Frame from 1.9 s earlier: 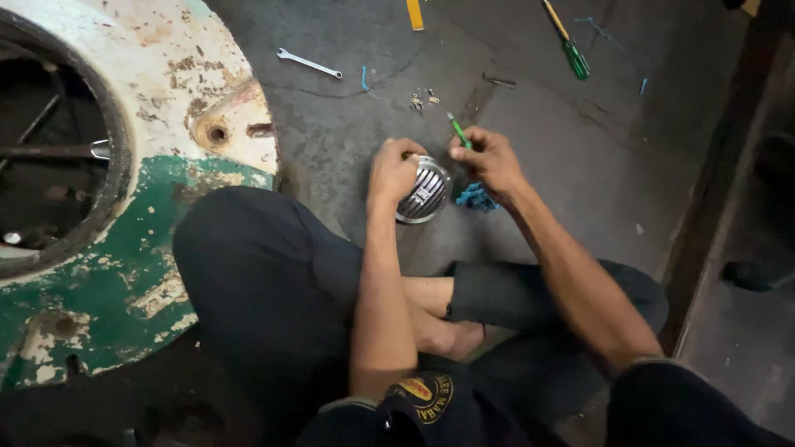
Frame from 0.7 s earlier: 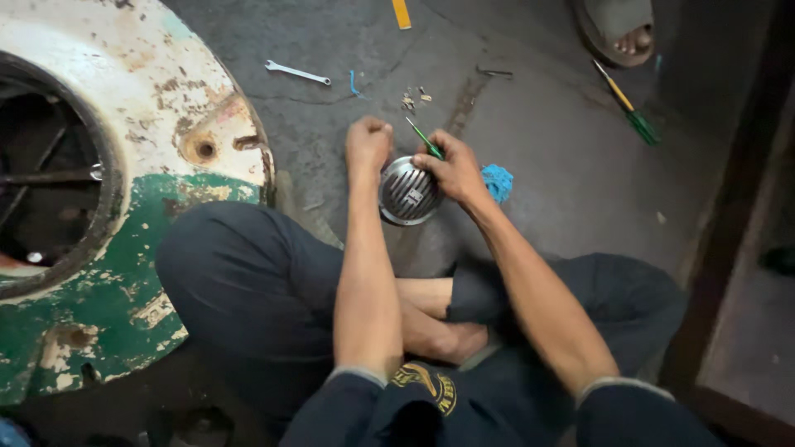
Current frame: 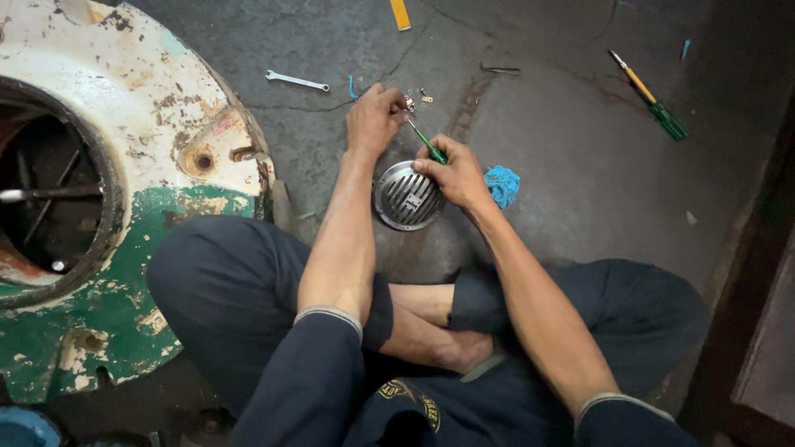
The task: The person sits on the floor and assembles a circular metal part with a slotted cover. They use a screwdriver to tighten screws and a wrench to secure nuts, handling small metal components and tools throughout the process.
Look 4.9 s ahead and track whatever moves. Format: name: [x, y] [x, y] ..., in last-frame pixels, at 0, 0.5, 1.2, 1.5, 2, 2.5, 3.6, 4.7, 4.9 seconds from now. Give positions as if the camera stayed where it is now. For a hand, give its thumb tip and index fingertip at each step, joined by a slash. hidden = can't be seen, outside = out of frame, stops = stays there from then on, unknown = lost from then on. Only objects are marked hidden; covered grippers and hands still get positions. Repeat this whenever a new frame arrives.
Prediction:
round metal horn with slotted cover: [407, 196] [406, 196] [402, 214] [400, 220] [401, 220] [408, 210] [426, 203] stops
small green tester screwdriver: [427, 142] [429, 146] [438, 179] [434, 184] [432, 181] [440, 174] [460, 213] [451, 205] [457, 207]
left hand: [407, 119]/[402, 107] [403, 138]/[405, 135] [409, 184]/[417, 177] [407, 193]/[414, 189] [403, 192]/[406, 192] [423, 203]/[403, 188] [445, 200]/[426, 186] stops
right hand: [416, 164]/[421, 161] [416, 165]/[425, 161] [420, 193]/[425, 189] [418, 200]/[423, 195] [413, 197]/[420, 192] [421, 191]/[426, 186] [463, 225]/[470, 214] [459, 209]/[464, 204] [461, 219]/[469, 205]

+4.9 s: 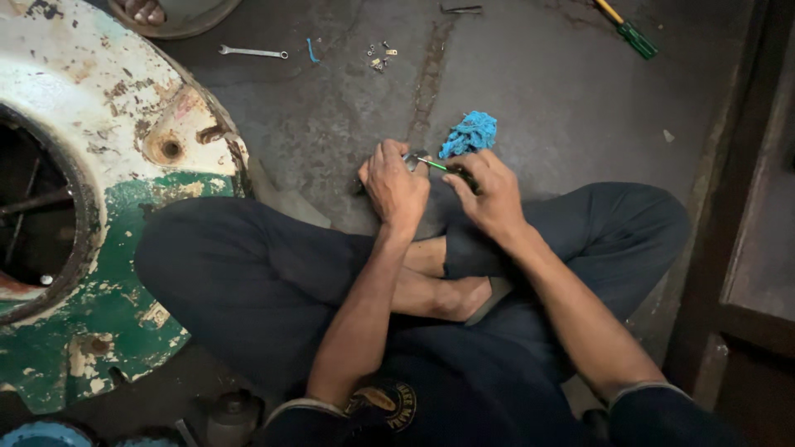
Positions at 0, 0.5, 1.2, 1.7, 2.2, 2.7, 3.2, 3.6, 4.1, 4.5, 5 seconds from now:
right hand: [447, 178]/[453, 163] [450, 173]/[453, 165] [444, 176]/[452, 159] [445, 171]/[449, 155] [446, 168]/[448, 148] [445, 170]/[446, 149] [445, 159]/[447, 146] [452, 179]/[454, 158] [450, 176]/[455, 166] [455, 167]/[457, 166] [444, 169]/[457, 165]

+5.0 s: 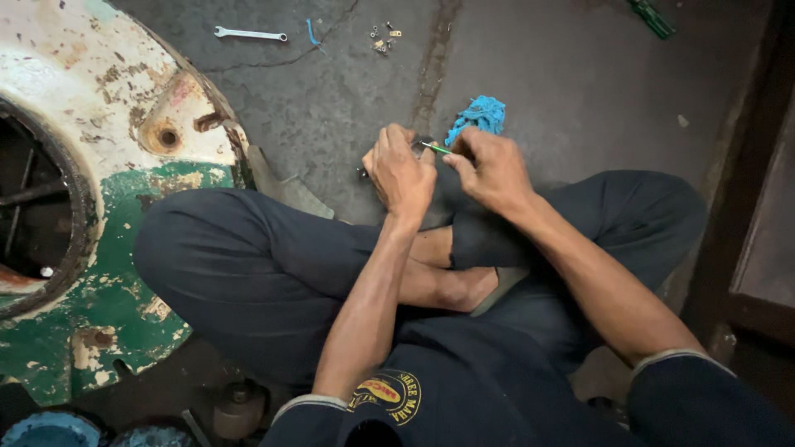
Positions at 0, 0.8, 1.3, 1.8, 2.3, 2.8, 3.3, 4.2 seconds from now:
right hand: [447, 156]/[459, 151] [443, 161]/[455, 151] [446, 150]/[454, 143] [450, 148]/[450, 168] [447, 163]/[457, 157] [450, 167]/[450, 151] [443, 157]/[447, 152] [441, 162]/[456, 153]

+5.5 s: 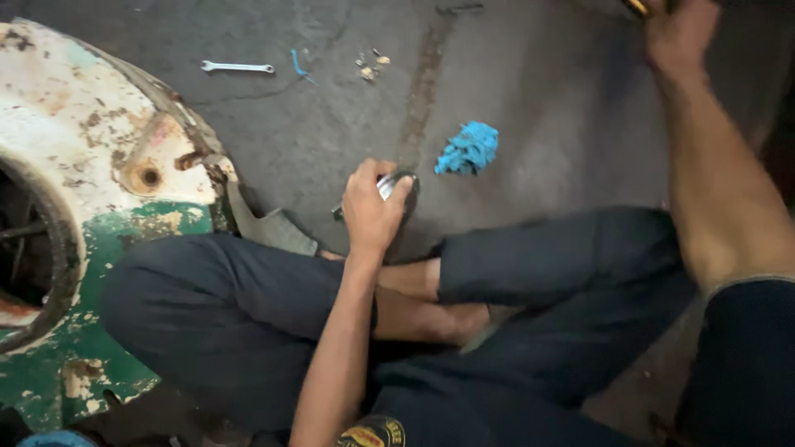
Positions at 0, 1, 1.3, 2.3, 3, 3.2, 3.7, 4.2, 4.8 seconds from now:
round metal horn with slotted cover: [394, 190] [397, 180] [386, 187] [393, 192] [379, 189] [377, 177] [381, 187] [375, 187] [381, 182]
small green tester screwdriver: hidden [486, 39] [435, 58] [441, 96] stops
large screwdriver with green handle and yellow shaft: [643, 9] [470, 108] stops
small metal screw: [375, 52] [375, 52] [375, 52] [380, 53] [382, 153] [375, 156] [378, 153] [385, 144] [370, 149]
left hand: [409, 179]/[390, 171] [399, 179]/[383, 155] [372, 184]/[355, 159] [369, 166]/[372, 160] [306, 165]/[328, 150] [301, 161]/[319, 146] [355, 201]/[348, 192] [364, 142]/[365, 130] [350, 166]/[351, 153]
right hand: outside [501, 56]/[493, 49] [449, 68]/[451, 56] [389, 48]/[387, 40] [393, 151]/[392, 145] [387, 156]/[382, 149] [391, 144]/[390, 141] [399, 142]/[396, 137] [382, 149]/[379, 141]

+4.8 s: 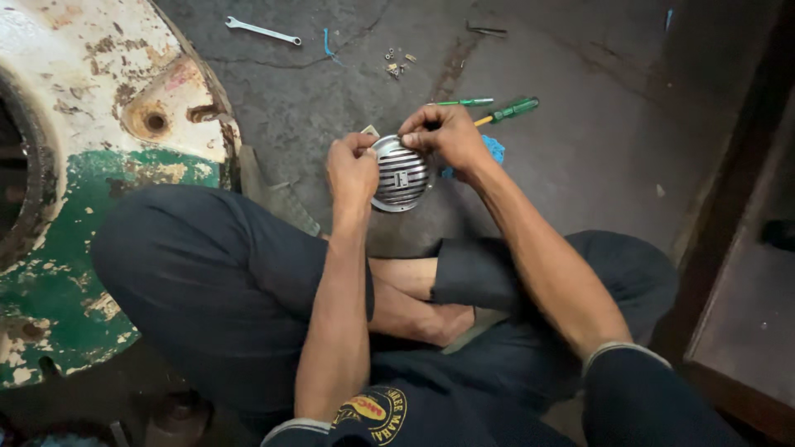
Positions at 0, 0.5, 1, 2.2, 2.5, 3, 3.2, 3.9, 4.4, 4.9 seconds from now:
round metal horn with slotted cover: [396, 174] [404, 177] [415, 182] [423, 199] [424, 200] [429, 199] [428, 201] [413, 205] [417, 200] [418, 199]
small metal screw: [400, 137] [408, 144] [420, 155] hidden hidden hidden hidden hidden hidden hidden
left hand: [368, 153]/[371, 140] [382, 154]/[384, 143] [400, 165]/[404, 155] [388, 86]/[401, 76] [396, 88]/[400, 84] [403, 89]/[405, 83] [403, 92]/[407, 86] [437, 171]/[447, 162] [424, 182]/[430, 172] [429, 177]/[428, 176]
right hand: [406, 141]/[404, 133] [415, 147]/[414, 137] [428, 159]/[429, 146] [448, 196]/[448, 182] [447, 195]/[448, 182] [449, 194]/[449, 181] [448, 194]/[449, 182] [442, 191]/[452, 178] [440, 187]/[461, 166] [438, 187]/[459, 170]

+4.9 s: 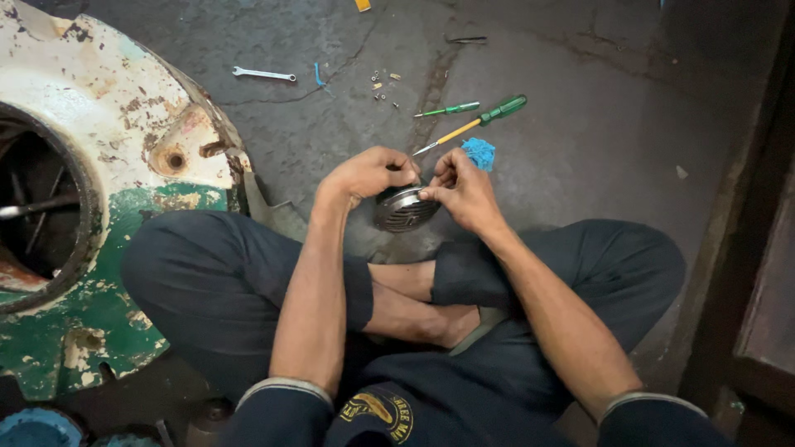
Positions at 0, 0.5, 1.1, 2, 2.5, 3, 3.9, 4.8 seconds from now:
round metal horn with slotted cover: [405, 206] [407, 203] [406, 200] [401, 185] stops
large screwdriver with green handle and yellow shaft: [475, 123] [475, 123] [459, 130] [384, 136] [369, 130] [372, 126] [365, 124] [358, 128]
left hand: [412, 184]/[413, 183] [421, 201]/[412, 177] [413, 191]/[398, 178] [386, 165]/[375, 163] stops
right hand: [423, 193]/[441, 174] [424, 185]/[441, 171] [468, 122]/[472, 123] [417, 125]/[445, 76] [403, 110]/[422, 68] [398, 104]/[421, 60] [391, 104]/[409, 53] [400, 105]/[399, 62]

